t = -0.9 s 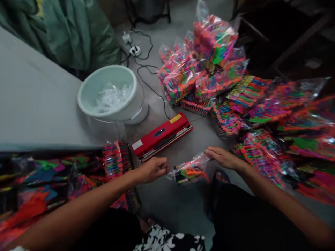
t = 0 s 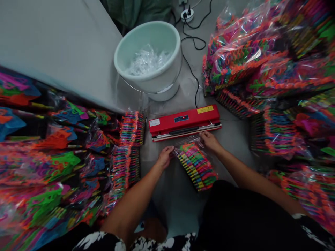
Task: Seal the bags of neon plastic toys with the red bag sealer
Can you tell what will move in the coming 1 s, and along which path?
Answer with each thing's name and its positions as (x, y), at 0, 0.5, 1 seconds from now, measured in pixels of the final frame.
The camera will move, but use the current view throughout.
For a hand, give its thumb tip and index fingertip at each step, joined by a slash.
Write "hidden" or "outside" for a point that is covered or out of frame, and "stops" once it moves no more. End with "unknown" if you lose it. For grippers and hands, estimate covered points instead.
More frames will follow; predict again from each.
left hand: (174, 146)/(173, 147) (176, 144)/(177, 146) (184, 149)/(180, 149)
right hand: (198, 132)/(202, 138) (199, 139)/(202, 136) (216, 144)/(220, 142)

